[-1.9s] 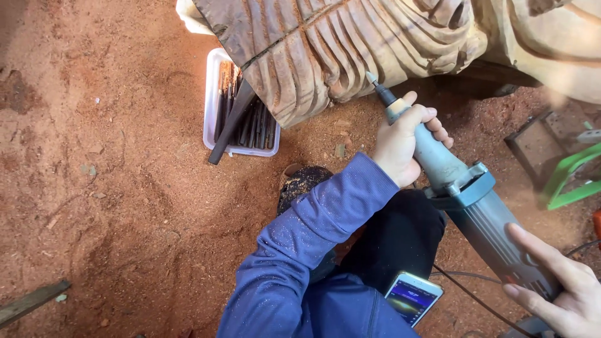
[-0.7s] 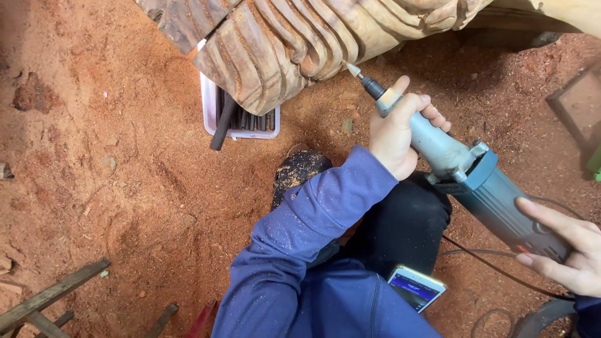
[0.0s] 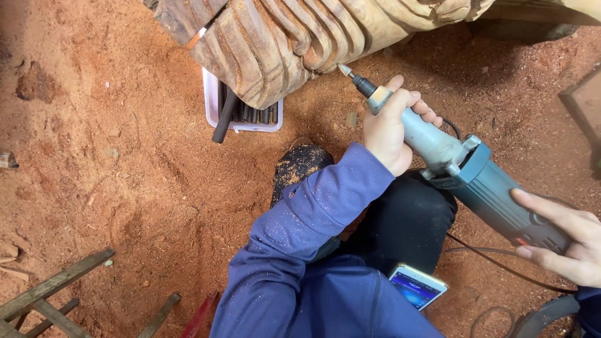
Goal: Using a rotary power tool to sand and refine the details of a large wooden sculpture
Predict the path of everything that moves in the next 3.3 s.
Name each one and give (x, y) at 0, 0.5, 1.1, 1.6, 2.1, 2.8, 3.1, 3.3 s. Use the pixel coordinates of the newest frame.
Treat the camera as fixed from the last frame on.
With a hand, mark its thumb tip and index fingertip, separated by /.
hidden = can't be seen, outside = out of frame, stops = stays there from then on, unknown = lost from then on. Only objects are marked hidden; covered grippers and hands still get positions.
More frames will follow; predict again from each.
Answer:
teal and grey rotary die grinder: (460, 166) (450, 168) (452, 173) (462, 171) (470, 192) (459, 187) (451, 188) (453, 186)
left hand: (415, 94)/(397, 79) (400, 98)/(386, 84) (405, 99)/(393, 82) (419, 94)/(403, 77) (466, 128)/(501, 78) (427, 115)/(437, 109) stops
right hand: (521, 252)/(517, 193) (514, 250)/(506, 193) (509, 260)/(508, 200) (518, 257)/(519, 198) (499, 269)/(517, 217) (434, 319)/(427, 313) (414, 325)/(410, 310) (415, 321)/(409, 314)

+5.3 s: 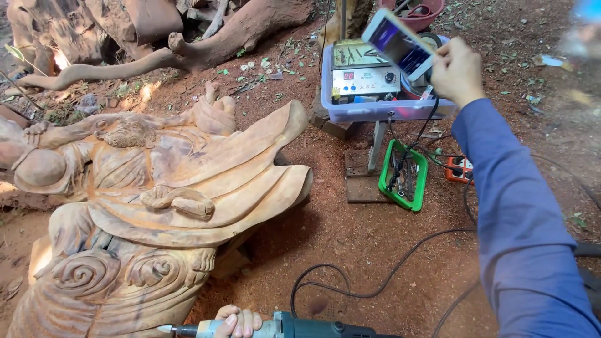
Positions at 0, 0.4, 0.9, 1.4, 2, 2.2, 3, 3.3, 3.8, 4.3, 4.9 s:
teal and grey rotary die grinder: (285, 328) (286, 336) outside outside outside (278, 337) outside outside outside outside outside
white smartphone: (400, 44) (377, 83) (424, 52) (409, 72) (403, 77) hidden hidden hidden hidden hidden hidden
left hand: (233, 320)/(235, 308) (237, 321)/(238, 316) (235, 323)/(236, 319) (234, 323)/(236, 319) (239, 316)/(238, 309) (248, 301)/(244, 298) (185, 332)/(191, 331) outside outside outside outside
right hand: (441, 57)/(440, 56) (412, 89)/(413, 87) (455, 76)/(452, 75) (428, 89)/(427, 90) (433, 105)/(440, 114) (384, 206)/(397, 225) outside/(323, 310) outside outside outside/(438, 334) (465, 313)/(471, 315)

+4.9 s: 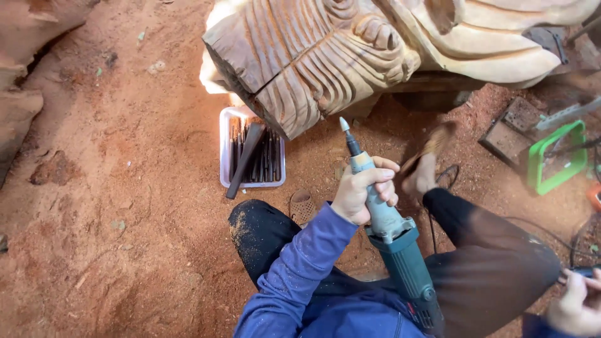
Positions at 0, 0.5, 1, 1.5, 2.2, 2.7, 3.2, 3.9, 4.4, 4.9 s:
teal and grey rotary die grinder: (394, 237) (375, 204) (294, 133) (385, 192) (370, 154) (369, 156) (371, 164) (373, 172) (375, 178) (370, 182)
left hand: (392, 174)/(395, 169) (376, 143)/(374, 143) (272, 60)/(265, 63) (370, 123)/(366, 112) (343, 88)/(338, 97) (346, 96)/(345, 101) (348, 101)/(341, 105) (349, 110)/(346, 105) (350, 115)/(344, 106) (349, 121)/(342, 111)
right hand: (575, 276)/(579, 281) (401, 270)/(374, 242) (335, 193)/(306, 157) (412, 261)/(422, 209) (416, 222)/(418, 173) (405, 218)/(412, 174) (409, 227)/(415, 182) (414, 236)/(417, 191) (413, 243)/(418, 198) (405, 244)/(409, 196)

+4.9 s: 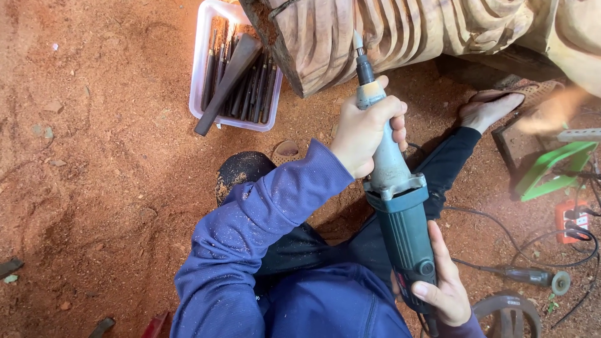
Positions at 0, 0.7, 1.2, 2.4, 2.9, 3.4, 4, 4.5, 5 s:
teal and grey rotary die grinder: (397, 196) (388, 204) (383, 210) (453, 166) (457, 160) (457, 181) (447, 191) (434, 195) (422, 196)
left hand: (402, 105)/(387, 77) (395, 118)/(381, 90) (389, 128)/(375, 101) (438, 66)/(431, 72) (434, 64)/(426, 69) (428, 91)/(403, 68) (417, 108)/(393, 82) (405, 116)/(382, 92) (392, 123)/(370, 99)
right hand: (419, 288)/(434, 221) (407, 294)/(425, 230) (402, 296)/(417, 234) (484, 270)/(501, 194) (498, 266)/(508, 185) (501, 283)/(508, 205) (489, 288)/(493, 214) (476, 287)/(479, 217) (464, 282)/(465, 217)

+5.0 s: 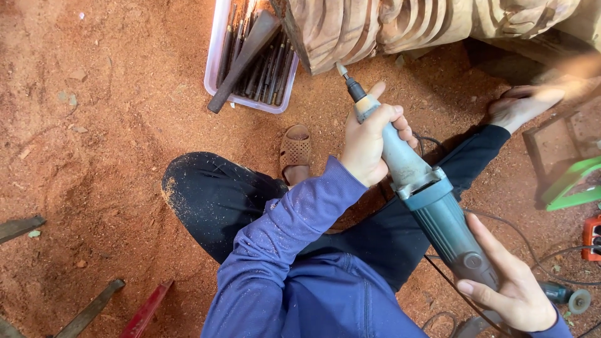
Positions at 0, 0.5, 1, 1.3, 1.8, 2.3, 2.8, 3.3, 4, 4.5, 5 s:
teal and grey rotary die grinder: (426, 192) (418, 191) (413, 190) (422, 193) (449, 196) (486, 153) (485, 151) (479, 169) (458, 181) (431, 183) (403, 198)
left hand: (400, 111)/(381, 85) (386, 112)/(369, 88) (378, 114)/(363, 90) (391, 112)/(376, 86) (430, 99)/(410, 67) (468, 33)/(456, 44) (457, 41)/(449, 49) (448, 69)/(419, 46) (425, 92)/(404, 70) (398, 104)/(380, 83) (422, 104)/(403, 61)
right hand: (462, 286)/(472, 219) (458, 283)/(464, 217) (455, 279)/(460, 215) (463, 286)/(470, 219) (470, 290)/(491, 228) (512, 266)/(538, 186) (520, 264)/(540, 179) (516, 275)/(536, 198) (497, 277)/(507, 206) (472, 270)/(476, 206) (398, 282)/(429, 228)

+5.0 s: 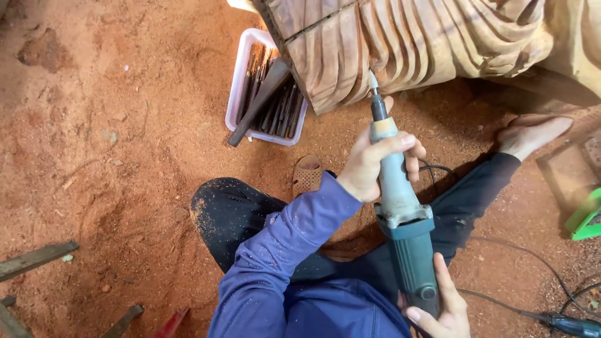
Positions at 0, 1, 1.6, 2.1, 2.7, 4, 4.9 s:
teal and grey rotary die grinder: (406, 224) (407, 202) (397, 214) (388, 220) (369, 222) (345, 229) (445, 209)
left hand: (410, 139)/(395, 101) (410, 109)/(399, 119) (402, 126)/(394, 122) (394, 137)/(378, 110) (384, 146)/(372, 141) (363, 160)/(349, 130) (426, 117)/(409, 105)
right hand: (408, 311)/(438, 256) (425, 307)/(449, 236) (411, 311)/(433, 244) (400, 312)/(424, 249) (372, 306)/(396, 251) (342, 310)/(364, 258) (471, 317)/(491, 242)

